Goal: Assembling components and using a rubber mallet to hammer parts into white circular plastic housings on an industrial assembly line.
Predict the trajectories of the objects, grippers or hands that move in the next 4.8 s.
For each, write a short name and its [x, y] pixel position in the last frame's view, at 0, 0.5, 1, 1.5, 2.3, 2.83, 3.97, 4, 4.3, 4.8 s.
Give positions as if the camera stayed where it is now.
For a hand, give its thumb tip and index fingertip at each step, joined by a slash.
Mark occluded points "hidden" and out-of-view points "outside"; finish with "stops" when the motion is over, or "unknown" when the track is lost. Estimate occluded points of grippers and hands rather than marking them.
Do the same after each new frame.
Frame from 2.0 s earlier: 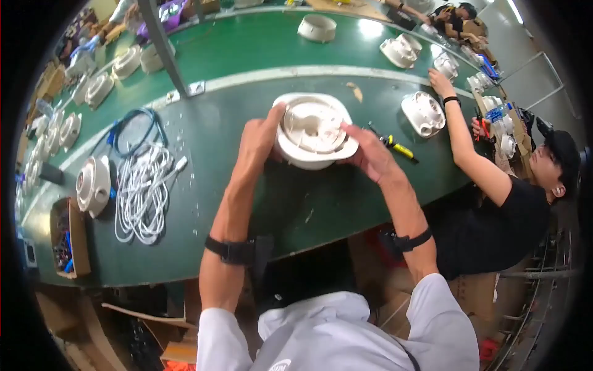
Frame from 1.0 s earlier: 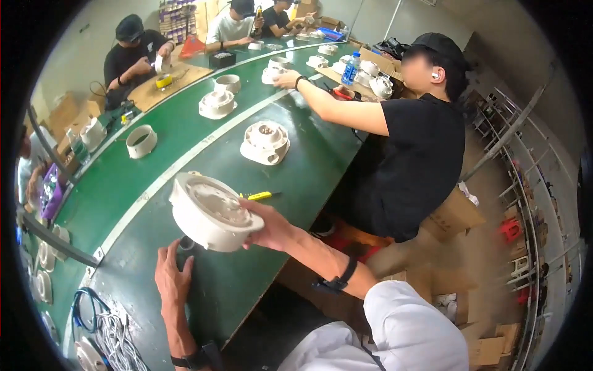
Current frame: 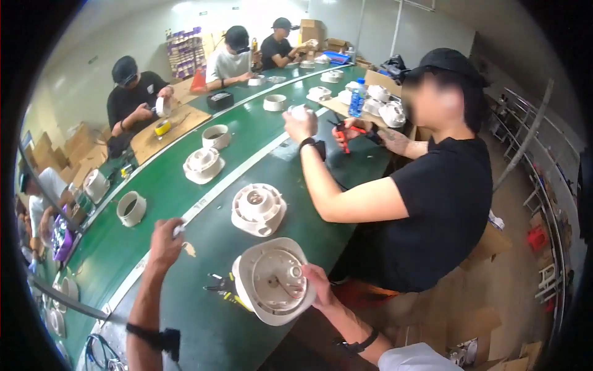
white round plastic housing: [275, 281] [280, 298] [278, 292] [274, 285] [303, 271] [289, 280] [166, 355] [166, 353] [152, 368] outside
small dark metal sleeve: [178, 230] [215, 210] [188, 210] [164, 212] [162, 211] [223, 210] stops
yellow and black wire strippers: [226, 290] [226, 290] [226, 290] [226, 290] [226, 290] [226, 290] [226, 290] [226, 290] [236, 282] [241, 281]
left hand: [178, 235]/[180, 222] [221, 214]/[214, 201] [190, 215]/[186, 212] [182, 235]/[179, 234] [180, 214]/[172, 213] [218, 220]/[216, 219] outside/[152, 351] outside/[153, 351] outside/[168, 353] outside
right hand: [306, 267]/[290, 264] [305, 277]/[292, 275] [300, 274]/[290, 272] [297, 268]/[288, 269] [323, 258]/[319, 249] [307, 266]/[296, 258] [253, 298]/[264, 259] [254, 295]/[266, 257] [263, 281]/[263, 254] [251, 289]/[260, 259]

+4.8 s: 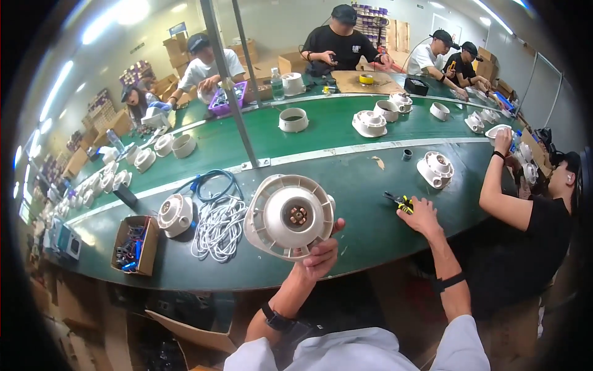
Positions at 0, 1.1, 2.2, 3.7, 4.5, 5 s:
white round plastic housing: [291, 217] [383, 221] [320, 209] [314, 208] stops
white round plastic housing: [435, 169] [435, 169] [432, 171] [357, 118] [367, 120] [393, 130]
left hand: [299, 223]/[343, 219] [372, 212]/[370, 202] [303, 207]/[303, 207] [299, 213]/[295, 210] stops
right hand: [399, 215]/[413, 202] [403, 225]/[386, 217] [440, 175]/[438, 187] [374, 119]/[375, 125] [383, 122]/[388, 128] [408, 137]/[411, 142]

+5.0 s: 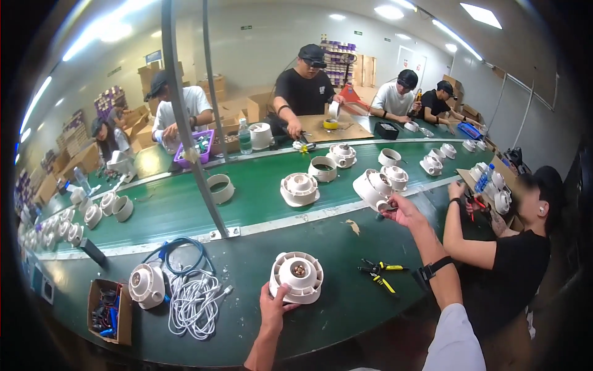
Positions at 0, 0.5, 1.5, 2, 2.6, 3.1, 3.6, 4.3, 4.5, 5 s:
white round plastic housing: [296, 276] [295, 276] [250, 269] [255, 271] [271, 269] stops
white round plastic housing: [373, 189] [378, 211] [407, 236] [417, 235] stops
yellow tape roll: [331, 123] [331, 123] [331, 123] [331, 123] [331, 123] [331, 123] [337, 121] [335, 184] [339, 206] hidden
left hand: [285, 285]/[277, 280] [283, 285]/[275, 279] [239, 279]/[228, 281] [237, 296]/[223, 301] [337, 284]/[337, 298] [337, 272]/[345, 286] [344, 258]/[351, 271] [344, 217]/[347, 232] [338, 213]/[340, 225] [333, 263]/[333, 273]
right hand: [389, 196]/[392, 201] [395, 217]/[392, 221] [420, 239]/[418, 247] [373, 170]/[377, 175] [351, 140]/[352, 140] [343, 136]/[342, 131] [338, 127]/[340, 125] [359, 176]/[349, 173] [365, 195]/[356, 190] [351, 134]/[351, 136]

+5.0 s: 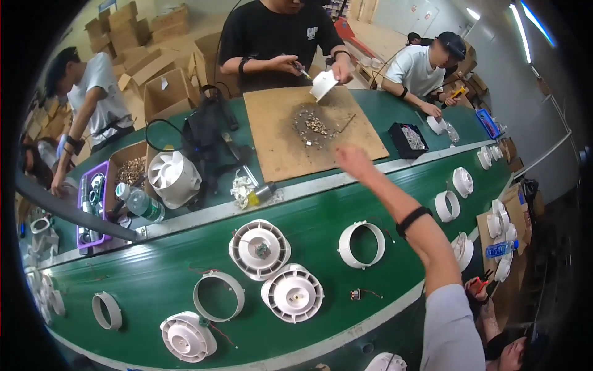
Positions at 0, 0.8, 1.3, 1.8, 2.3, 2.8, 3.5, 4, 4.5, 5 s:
long metal hex key: [347, 123] hidden hidden hidden hidden hidden outside outside outside outside
yellow and black rubber mallet: [252, 179] [252, 179] [252, 179] [268, 187] [372, 283] outside outside outside outside outside
right hand: [339, 156]/[338, 155] [354, 133]/[358, 127] [282, 148]/[291, 148] [269, 191]/[277, 183] [349, 264]/[355, 264] outside outside outside outside outside

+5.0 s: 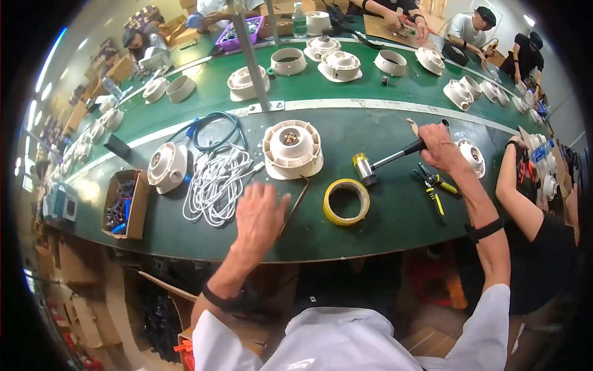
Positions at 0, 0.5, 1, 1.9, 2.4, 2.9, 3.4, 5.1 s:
white round plastic housing: [293, 148] [290, 135] [346, 186] [344, 183] [348, 198] [351, 204] [347, 200] [352, 188]
long metal hex key: [296, 204] [296, 204] hidden hidden [281, 197] [266, 203] [282, 175] [356, 169]
yellow and black rubber mallet: [386, 160] [451, 169] [440, 176] [427, 164] [427, 145] [395, 121] [398, 126] [423, 148]
left hand: [286, 199]/[274, 196] [276, 147]/[273, 137] [309, 190]/[326, 188] [312, 179]/[315, 200] [279, 230]/[272, 228] [268, 235]/[266, 216] [301, 209]/[299, 201] [352, 187]/[350, 182]
right hand: [425, 151]/[424, 139] [439, 226]/[442, 230] [426, 228]/[430, 235] [419, 215]/[421, 223] [420, 200]/[413, 209] [391, 178]/[383, 180] [391, 182]/[386, 185] [426, 200]/[428, 205]

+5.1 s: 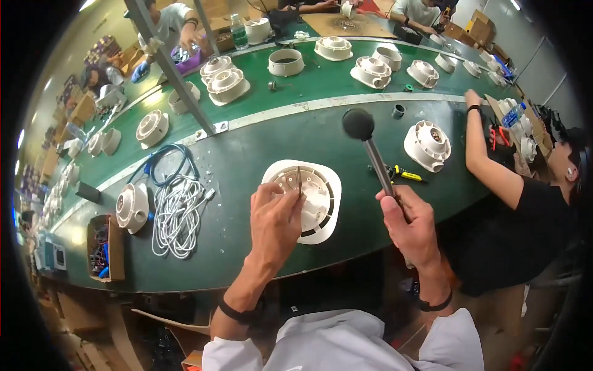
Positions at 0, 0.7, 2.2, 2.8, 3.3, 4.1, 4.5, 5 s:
white round plastic housing: [304, 201] [305, 199] [304, 199] [304, 197] [297, 201] [281, 216] [220, 233] [207, 200]
long metal hex key: [299, 185] [302, 181] [303, 182] [298, 190] [189, 204] [234, 196] hidden hidden
yellow and black rubber mallet: [369, 148] [351, 165] [347, 166] [342, 163] [374, 154] [307, 150] [370, 156] [393, 185]
left hand: [302, 202]/[299, 197] [302, 198]/[301, 191] [301, 196]/[300, 191] [300, 198]/[299, 195] [199, 204]/[210, 198] [251, 208]/[254, 208] [209, 211]/[212, 200] [215, 210]/[243, 217]
right hand: [381, 205]/[386, 207] [373, 204]/[376, 193] [372, 198]/[373, 226] [369, 196]/[382, 212] [361, 186]/[362, 188] [297, 203]/[296, 198] [349, 194]/[332, 201] [381, 209]/[372, 215]

